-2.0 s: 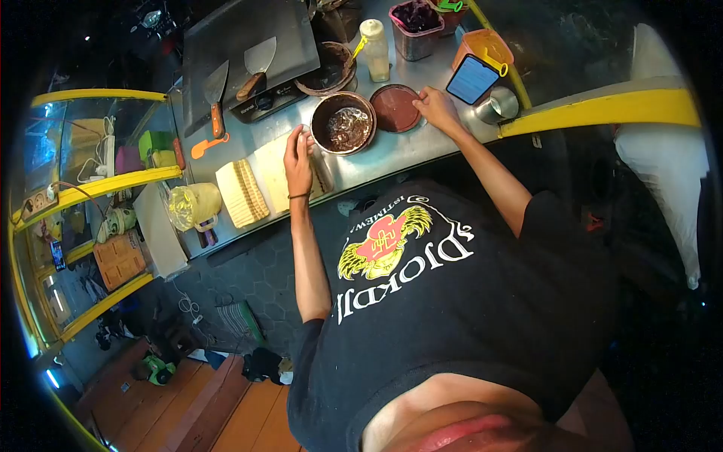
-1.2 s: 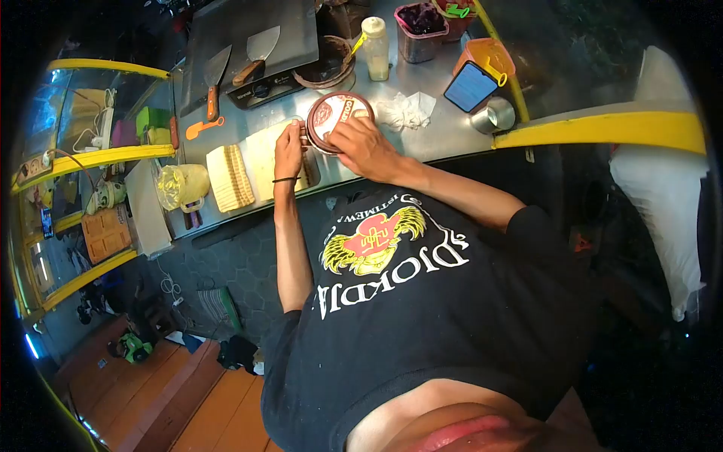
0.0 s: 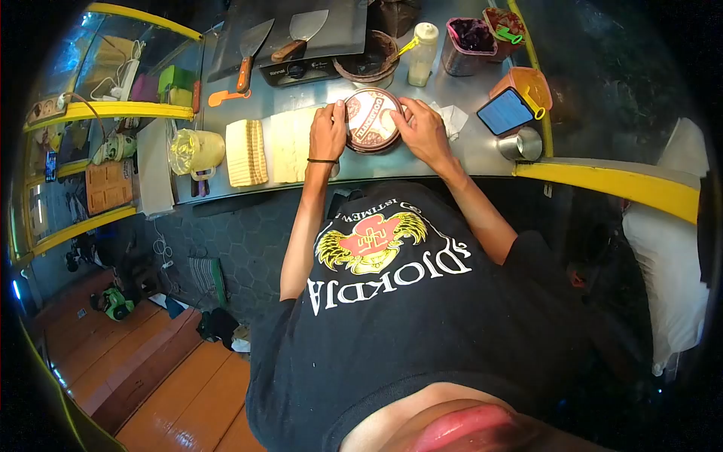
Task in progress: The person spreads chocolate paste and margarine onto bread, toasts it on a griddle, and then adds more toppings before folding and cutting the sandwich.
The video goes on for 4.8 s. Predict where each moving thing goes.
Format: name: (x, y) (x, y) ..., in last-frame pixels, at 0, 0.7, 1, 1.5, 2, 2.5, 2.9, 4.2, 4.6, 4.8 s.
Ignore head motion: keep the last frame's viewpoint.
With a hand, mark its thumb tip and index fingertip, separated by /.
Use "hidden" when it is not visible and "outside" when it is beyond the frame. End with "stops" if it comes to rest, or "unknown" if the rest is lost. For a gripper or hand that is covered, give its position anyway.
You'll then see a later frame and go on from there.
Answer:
brown chocolate spread tub: (372, 123) (372, 124) (374, 124) (377, 124) (248, 172) (129, 202) (128, 187) (128, 179) stops
round brown labelled lid: (372, 118) (372, 119) (370, 120) (369, 122) (228, 180) (122, 200) (122, 187) (119, 180) stops
yellow margarine spatula: hidden hidden hidden (184, 156) (184, 156) (184, 156) (184, 156) (170, 158) (174, 154) (176, 152)
left hand: (339, 98)/(338, 111) (349, 92)/(341, 101) (348, 95)/(341, 102) (347, 92)/(338, 102) (213, 176)/(211, 179) (117, 209)/(123, 214) (120, 190)/(128, 187) (192, 180)/(204, 177) (192, 177)/(189, 177) (195, 174)/(191, 174)
right hand: (394, 111)/(401, 98) (375, 91)/(388, 91) (371, 89)/(387, 94) (375, 89)/(391, 97) (240, 116)/(242, 115) (182, 179)/(185, 177) (208, 150)/(214, 150) (168, 145)/(168, 141) (177, 146)/(177, 144) (179, 143)/(178, 142)

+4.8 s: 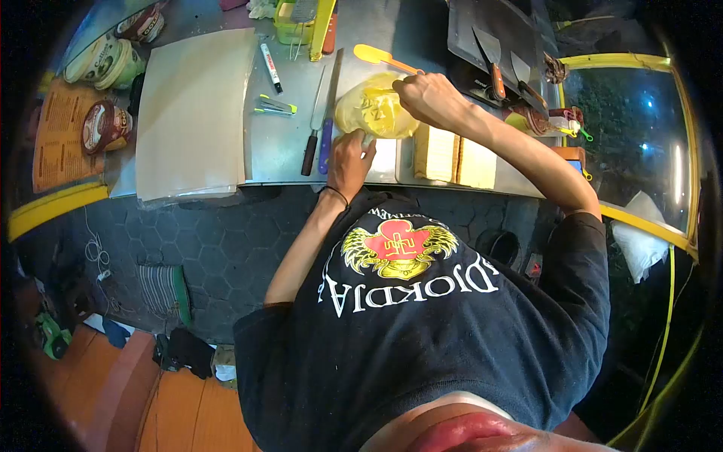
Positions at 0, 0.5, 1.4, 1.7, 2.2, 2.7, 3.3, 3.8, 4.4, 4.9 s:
clear margarine jug: (376, 108) (391, 116) (379, 97) stops
yellow margarine spatula: (387, 102) (410, 130) (507, 145) (490, 181) (500, 143) (497, 140) (490, 170) (489, 189) (513, 148) (514, 146)
left hand: (374, 145)/(364, 142) (386, 145)/(376, 144) (476, 188)/(456, 160) (466, 185)/(453, 169) (461, 184)/(451, 167) (460, 185)/(453, 167) (457, 183)/(452, 168) (453, 183)/(450, 168) (476, 190)/(463, 171) (476, 189)/(465, 167)
right hand: (409, 95)/(410, 93) (432, 128)/(431, 127) (520, 159)/(518, 149) (507, 188)/(503, 177) (513, 152)/(504, 144) (509, 152)/(503, 141) (507, 174)/(498, 167) (505, 193)/(499, 186) (525, 157)/(517, 151) (527, 155)/(519, 151)

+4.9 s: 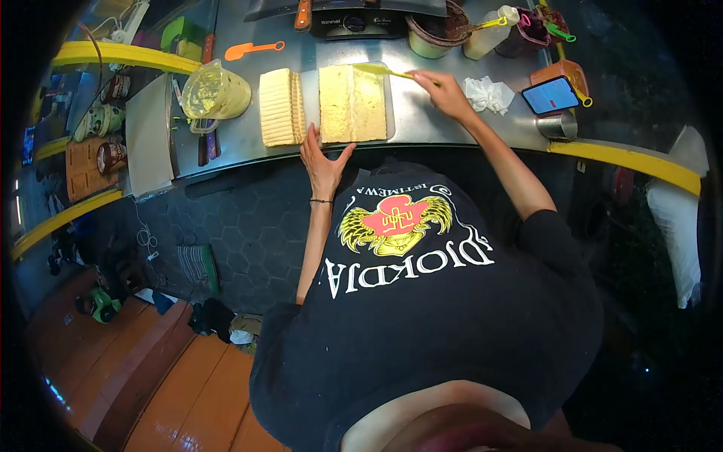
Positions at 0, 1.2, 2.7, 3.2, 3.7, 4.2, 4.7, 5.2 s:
yellow margarine spatula: (385, 71) (389, 92) (397, 129) (386, 120) (390, 145) (411, 118) (395, 140) (399, 128)
right hand: (415, 76)/(408, 76) (417, 91)/(409, 86) (427, 134)/(422, 131) (420, 134)/(413, 123) (425, 158)/(407, 145) (435, 127)/(428, 129) (429, 149)/(418, 139) (431, 140)/(421, 132)

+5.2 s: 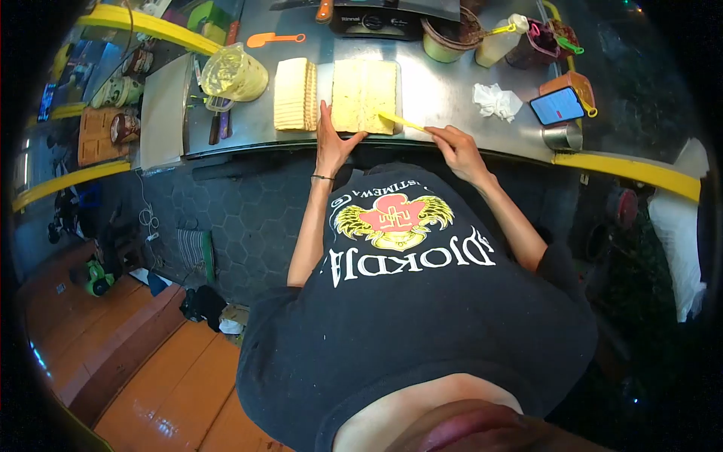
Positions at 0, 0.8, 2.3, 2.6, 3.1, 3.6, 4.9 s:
yellow margarine spatula: (406, 122) (227, 72) hidden hidden hidden hidden (234, 69)
wide flat bread slab: (364, 97) (365, 97) outside outside outside outside outside
left hand: (365, 132)/(321, 98) (331, 79)/(337, 71) outside outside outside (314, 50)/(313, 42) (301, 74)/(290, 66)
right hand: (436, 136)/(427, 128) (225, 59)/(229, 55) (453, 93)/(438, 89) (441, 168)/(431, 160) (416, 240)/(407, 238) (504, 104)/(515, 102) (498, 110)/(509, 99)

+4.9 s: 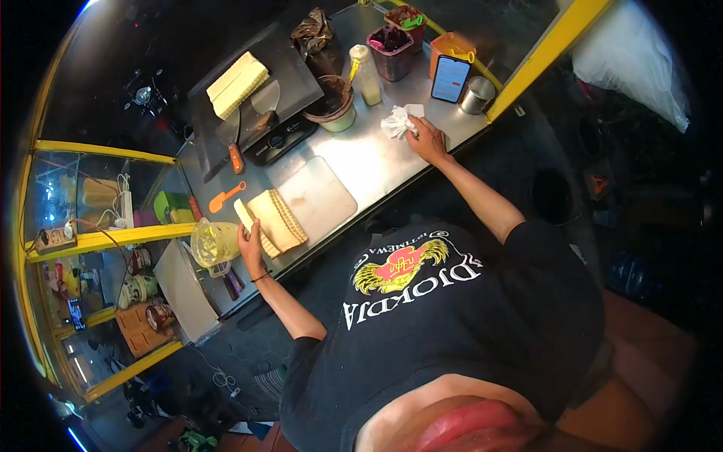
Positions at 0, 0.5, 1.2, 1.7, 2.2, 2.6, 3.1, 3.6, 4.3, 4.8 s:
pale green tub of chocolate paste: (332, 104) (332, 104) (332, 104) (332, 104) (331, 118) (338, 134) (341, 139) (341, 140) (344, 130) (343, 131)
chocolate-coated yellow spatula: (350, 77) (348, 77) (344, 83) (345, 89) (345, 109) (356, 131) (355, 142) (353, 144) (356, 129) (332, 155)
left hand: (257, 217)/(246, 215) (282, 216)/(249, 207) (245, 232)/(253, 218) (276, 185)/(257, 170) (337, 141)/(316, 121) (354, 155)/(322, 128) (356, 157)/(335, 139) (360, 155)/(335, 140) (362, 147)/(329, 128) (284, 209)/(260, 195)
right hand: (409, 129)/(410, 112) (357, 68)/(358, 60) (340, 80)/(348, 74) (341, 83)/(350, 80) (347, 103)/(361, 105) (359, 123)/(371, 127) (359, 133)/(372, 142) (365, 131)/(373, 147) (379, 119)/(385, 133) (353, 155)/(362, 165)

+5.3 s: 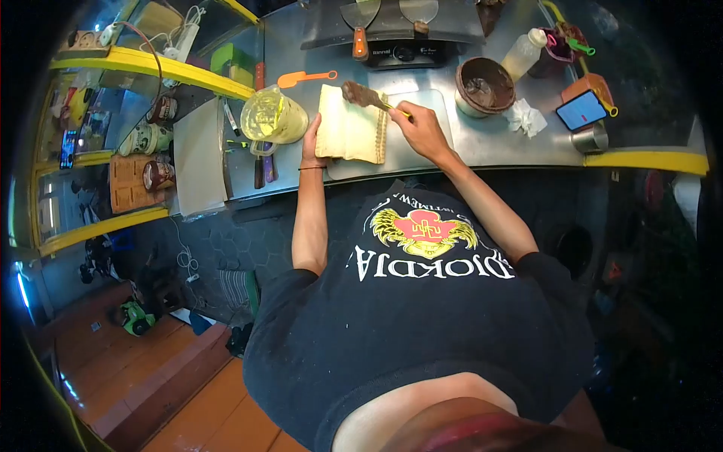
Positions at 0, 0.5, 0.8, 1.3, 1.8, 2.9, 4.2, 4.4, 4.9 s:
chocolate-coated yellow spatula: (374, 101) (370, 133) (372, 112) (383, 95) (369, 146) (367, 148) (374, 134) (362, 153) (390, 111)
left hand: (318, 113)/(338, 107) (325, 110)/(342, 103) (327, 110)/(345, 102) (326, 111)/(343, 101) (324, 110)/(342, 103) (322, 118)/(341, 110) (324, 118)/(342, 113) (326, 117)/(344, 110) (341, 99)/(348, 84)
right hand: (392, 109)/(400, 114) (399, 139)/(397, 140) (394, 117)/(392, 121) (404, 100)/(403, 101) (396, 151)/(392, 149) (388, 153)/(387, 152) (395, 149)/(395, 150) (386, 157)/(385, 155) (403, 121)/(395, 127)

